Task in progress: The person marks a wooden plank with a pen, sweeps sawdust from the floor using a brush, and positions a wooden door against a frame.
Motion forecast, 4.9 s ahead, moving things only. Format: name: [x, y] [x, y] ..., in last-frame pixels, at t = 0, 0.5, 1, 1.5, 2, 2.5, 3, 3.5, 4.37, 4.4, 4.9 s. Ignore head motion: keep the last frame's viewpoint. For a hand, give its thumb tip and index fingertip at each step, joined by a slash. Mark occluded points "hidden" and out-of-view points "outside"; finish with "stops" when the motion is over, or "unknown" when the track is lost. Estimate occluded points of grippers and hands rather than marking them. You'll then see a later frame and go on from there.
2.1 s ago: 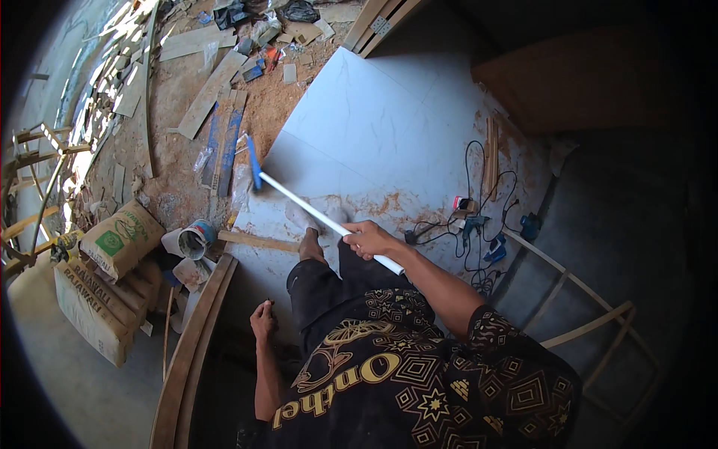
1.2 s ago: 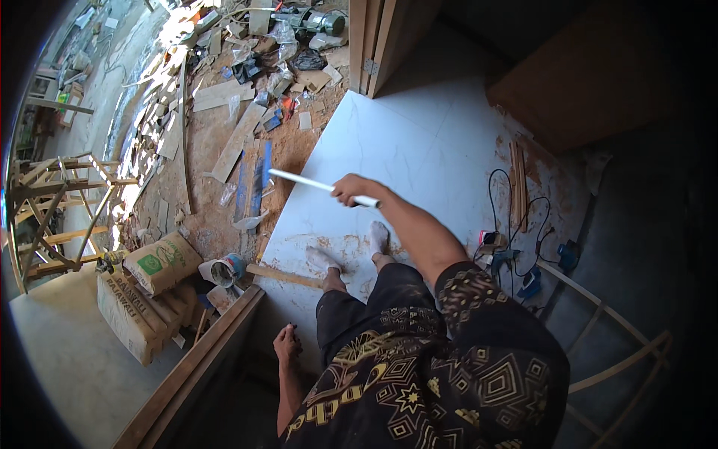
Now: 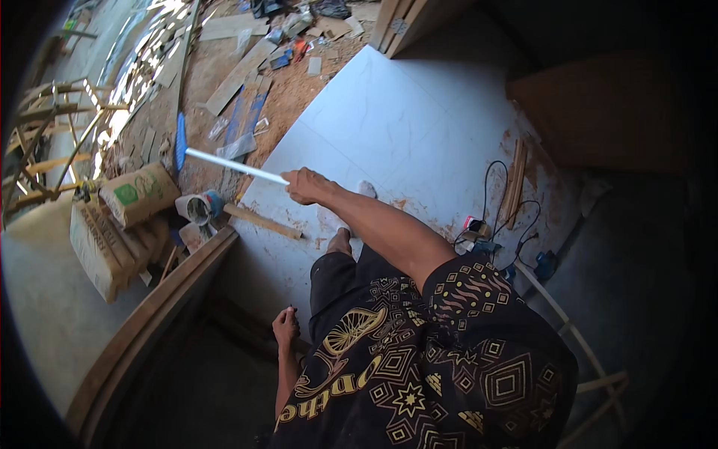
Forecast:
broom with white handle and blue head: [241, 168] [366, 199] [437, 171] [437, 202] [506, 256] [539, 251] [488, 266] [426, 326] [303, 329] [296, 323] [200, 242]
hinged wooden door with grooved panel: [432, 20] [432, 20] [432, 20] [432, 20] [432, 20] outside outside [559, 34] [288, 4] outside outside
left hand: [292, 308]/[297, 312] [275, 230]/[278, 238] [466, 208]/[459, 189] [460, 181]/[448, 177] [506, 246]/[502, 255] [534, 242]/[531, 250] [490, 259]/[484, 261] [420, 321]/[420, 320] [299, 324]/[309, 324] [293, 320]/[303, 320] [202, 245]/[212, 251]
right hand: [290, 191]/[287, 183] [425, 265]/[422, 247] [498, 220]/[490, 202] [519, 72]/[508, 48] unknown

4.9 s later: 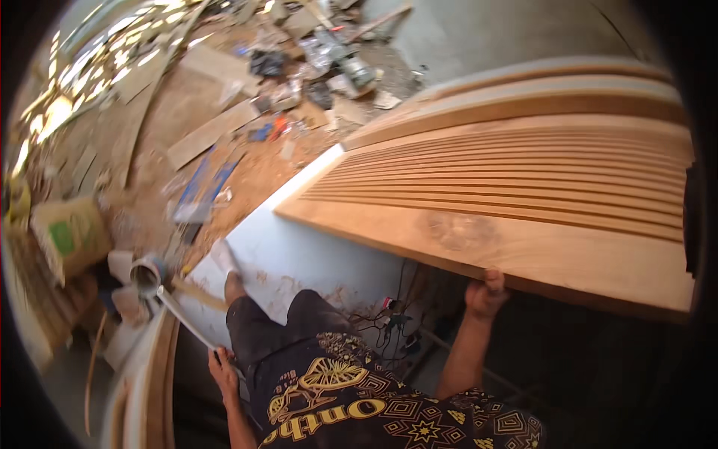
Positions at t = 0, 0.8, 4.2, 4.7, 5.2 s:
broom with white handle and blue head: [208, 342] [203, 216] hidden hidden hidden
hinged wooden door with grooved panel: [499, 185] [641, 211] [650, 164] [618, 205] [595, 222]
left hand: [217, 347]/[223, 352] [215, 239]/[212, 242] unknown
right hand: [482, 273]/[499, 257] [463, 266]/[479, 237] [468, 236]/[477, 224] [479, 284]/[495, 274] [514, 304]/[515, 303]

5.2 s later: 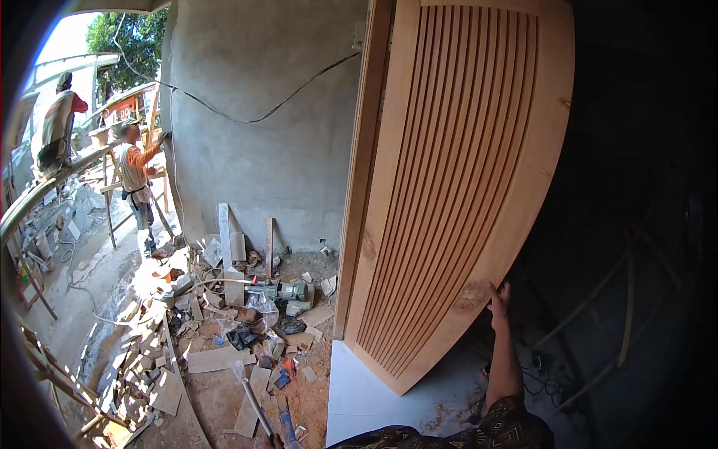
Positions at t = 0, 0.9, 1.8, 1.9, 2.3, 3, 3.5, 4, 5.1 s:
broom with white handle and blue head: hidden [279, 433] [284, 443] [284, 444] [277, 439] hidden hidden hidden [303, 430]
hinged wooden door with grooved panel: [454, 185] [429, 182] [425, 248] [420, 253] [420, 182] [407, 138] [400, 140] [369, 144] [331, 161]
right hand: [490, 284]/[500, 277] [519, 320]/[509, 326] [437, 331]/[430, 331] [433, 331]/[425, 328] [418, 340]/[413, 334] [388, 338]/[394, 344] [381, 339]/[384, 345] [356, 340]/[358, 343] [360, 370]/[349, 343]

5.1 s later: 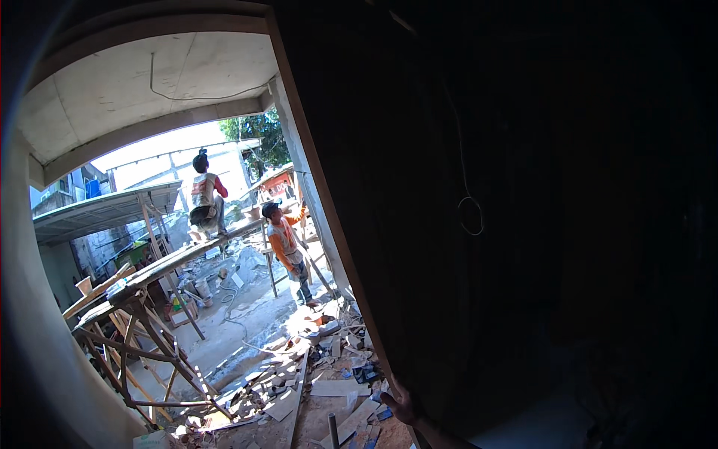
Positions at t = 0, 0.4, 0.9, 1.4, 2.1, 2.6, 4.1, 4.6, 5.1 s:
broom with white handle and blue head: [334, 433] [341, 440] [353, 432] [360, 415] [345, 416] [340, 422] [358, 430] [346, 429] [303, 440]
hinged wooden door with grooved panel: [393, 224] [397, 233] [416, 210] [443, 199] [433, 209] [441, 193] [449, 201] [450, 243] [422, 333]
left hand: outside outside outside [348, 446]/[350, 446] [339, 441]/[344, 439] [333, 436]/[337, 431] [351, 440]/[358, 440] [341, 436]/[340, 439] [305, 439]/[308, 440]
right hand: [380, 395]/[393, 375] [383, 395]/[394, 375] [387, 393]/[402, 376] [394, 389]/[417, 377] [392, 387]/[414, 377] [408, 383]/[428, 373] [410, 347]/[422, 343] [396, 345]/[409, 334] [397, 358]/[423, 338]

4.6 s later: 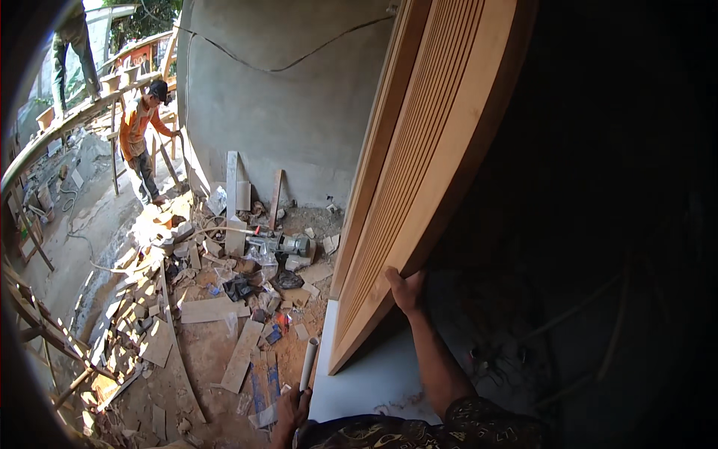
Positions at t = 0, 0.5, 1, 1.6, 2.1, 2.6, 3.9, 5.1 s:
broom with white handle and blue head: [304, 382] [262, 414] [220, 411] [159, 317] [166, 236] [173, 225] [181, 342] [239, 428]
hinged wooden door with grooved panel: [426, 157] [388, 251] [397, 251] stops
left hand: [305, 393]/[303, 395] [266, 412]/[265, 410] [227, 408]/[230, 411] [160, 311]/[165, 325] [166, 236]/[168, 244] [174, 225]/[177, 231] [165, 325]/[177, 329] [282, 322]/[266, 329]
right hand: [383, 268]/[391, 254] [397, 286]/[423, 259] [418, 362]/[426, 361] [277, 331]/[281, 331] [252, 328]/[259, 330] [222, 351]/[232, 357] [191, 328]/[194, 326] [249, 425]/[246, 426]

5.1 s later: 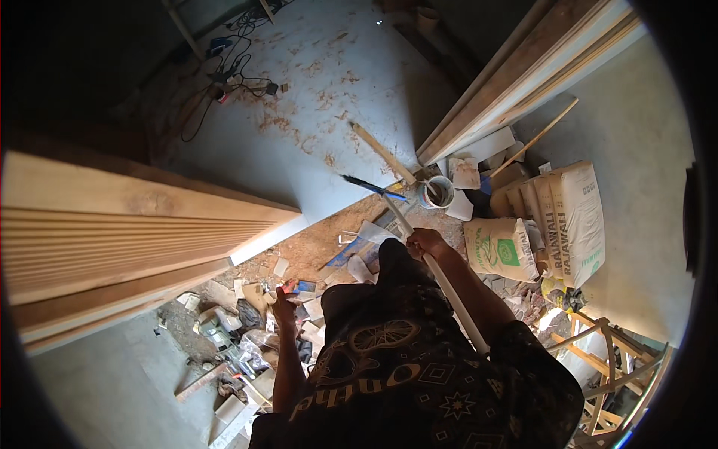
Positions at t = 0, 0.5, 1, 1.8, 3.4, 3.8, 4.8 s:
broom with white handle and blue head: [421, 245] [410, 156] [409, 82] [376, 63] [406, 46] [396, 36] [388, 39]
left hand: [279, 291]/[299, 300] [293, 207]/[306, 214] [279, 170]/[295, 186] [270, 62]/[268, 80] [397, 34]/[386, 42] [386, 18]/[376, 23] [385, 13]/[376, 15]
right hand: [409, 240]/[412, 241] [406, 160]/[412, 163] [403, 74]/[404, 77] [382, 55]/[384, 56] [405, 47]/[405, 47] [396, 30]/[394, 32] [389, 34]/[385, 36]

